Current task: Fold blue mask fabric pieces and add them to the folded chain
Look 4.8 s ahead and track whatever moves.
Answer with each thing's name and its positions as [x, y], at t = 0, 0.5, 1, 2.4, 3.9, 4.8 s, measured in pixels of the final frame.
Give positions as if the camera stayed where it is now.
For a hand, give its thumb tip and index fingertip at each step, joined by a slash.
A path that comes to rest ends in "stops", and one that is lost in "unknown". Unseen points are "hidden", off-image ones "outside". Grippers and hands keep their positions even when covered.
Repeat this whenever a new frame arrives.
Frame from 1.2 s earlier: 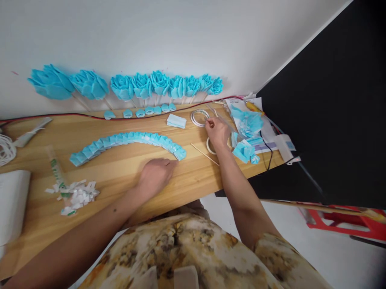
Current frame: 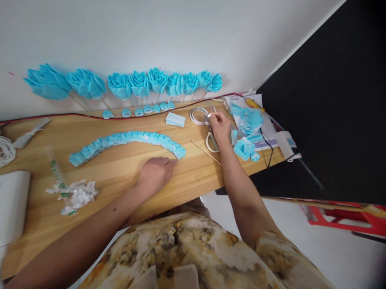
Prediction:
chain of folded blue mask fabric: [127, 136] [127, 136] [127, 136] [127, 136] [141, 138] [110, 142]
small piece of white tape: [209, 116] [175, 150] [158, 164] [155, 171] hidden hidden
left hand: [170, 168]/[174, 165] [170, 158]/[171, 167] [159, 163]/[154, 174] [152, 173]/[157, 176] [72, 136]/[76, 139] [97, 130]/[103, 136]
right hand: [213, 115]/[210, 117] [178, 148]/[173, 150] [166, 171]/[156, 172] [160, 169]/[159, 174] [182, 157]/[180, 135] [103, 136]/[105, 139]

